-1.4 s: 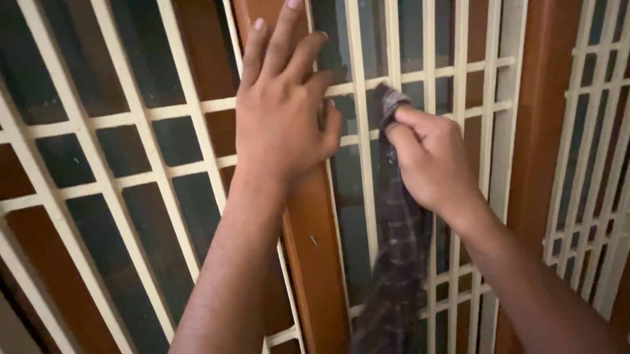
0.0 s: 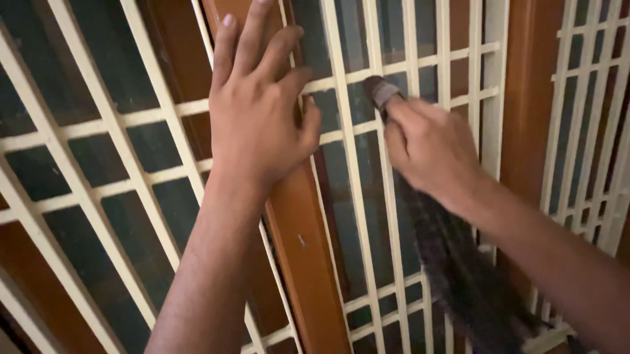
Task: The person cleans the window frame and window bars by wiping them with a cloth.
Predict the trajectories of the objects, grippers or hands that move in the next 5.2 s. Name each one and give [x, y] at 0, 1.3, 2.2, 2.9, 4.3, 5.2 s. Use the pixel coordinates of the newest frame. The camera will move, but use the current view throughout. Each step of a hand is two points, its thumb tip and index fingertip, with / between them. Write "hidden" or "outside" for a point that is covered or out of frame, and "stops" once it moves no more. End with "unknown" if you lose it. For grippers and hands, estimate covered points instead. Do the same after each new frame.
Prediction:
dark checked cloth: [440, 231] [434, 238] [418, 241] [442, 226] [468, 242] [445, 208]
left hand: [298, 101]/[303, 86] [302, 100]/[307, 83] [348, 97]/[308, 56] [333, 88]/[301, 58] [309, 107]/[291, 66] [325, 94]/[299, 51]
right hand: [396, 120]/[381, 103] [405, 145]/[393, 127] [384, 156]/[377, 160] [403, 115]/[402, 111] [444, 146]/[443, 151] [422, 138]/[418, 137]

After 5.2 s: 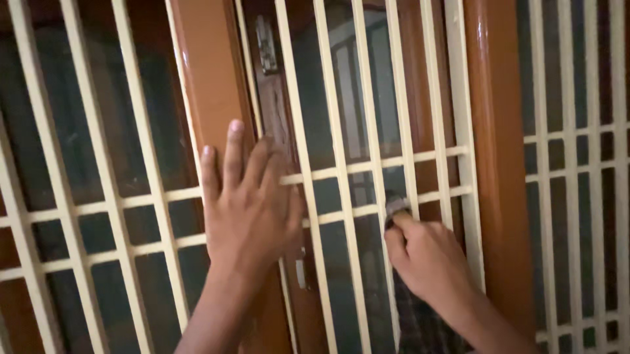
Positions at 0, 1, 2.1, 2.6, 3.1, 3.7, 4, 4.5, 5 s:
dark checked cloth: [415, 305] [414, 272] [425, 275] [431, 309] [440, 319] [479, 312] [446, 325] [467, 330] [458, 307]
right hand: [393, 228]/[393, 225] [400, 193]/[400, 186] [398, 199]/[402, 215] [406, 225]/[403, 225] [403, 231]/[397, 225] [420, 204]/[410, 190] [409, 232]/[402, 219] [433, 243]/[431, 245] [425, 204]/[417, 195]

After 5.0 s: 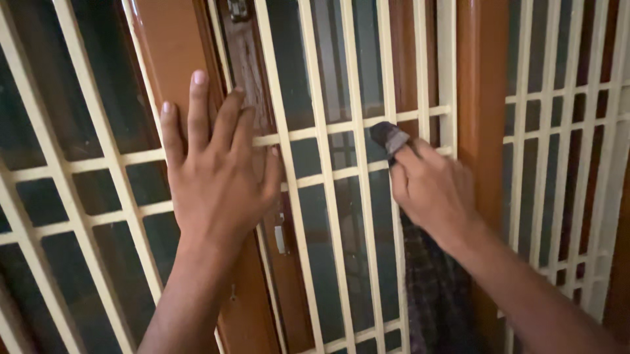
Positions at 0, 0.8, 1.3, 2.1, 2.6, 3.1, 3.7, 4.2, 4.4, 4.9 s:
dark checked cloth: [433, 261] [453, 253] [434, 251] [424, 265] [441, 279] [428, 272] [431, 245] [449, 265] [447, 255] [435, 238]
left hand: [267, 151]/[243, 111] [273, 150]/[245, 112] [270, 147]/[238, 117] [268, 152]/[233, 123] [265, 151]/[232, 125] [267, 153]/[233, 123] [271, 150]/[237, 120] [319, 160]/[289, 104] [308, 164]/[285, 109] [296, 161]/[280, 112]
right hand: [406, 162]/[398, 153] [424, 141]/[430, 141] [409, 151]/[406, 153] [405, 178]/[399, 181] [417, 192]/[412, 199] [405, 172]/[403, 180] [403, 134]/[403, 123] [422, 151]/[424, 143] [423, 133]/[427, 123] [424, 120]/[426, 115]

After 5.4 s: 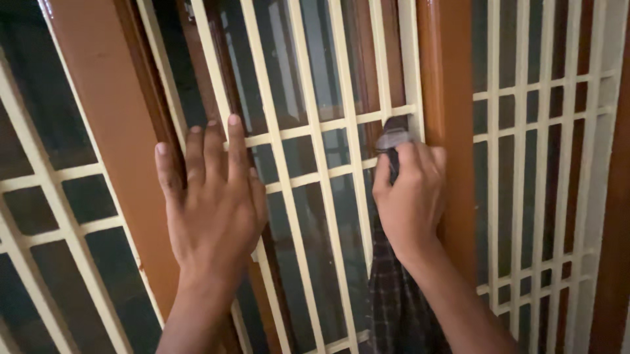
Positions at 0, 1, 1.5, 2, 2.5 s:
dark checked cloth: [396, 270] [401, 261] [420, 253] [432, 264] [455, 217]
right hand: [386, 157]/[392, 150] [385, 135]/[382, 129] [417, 131]/[406, 121] [430, 162]/[417, 146] [432, 68]/[421, 57]

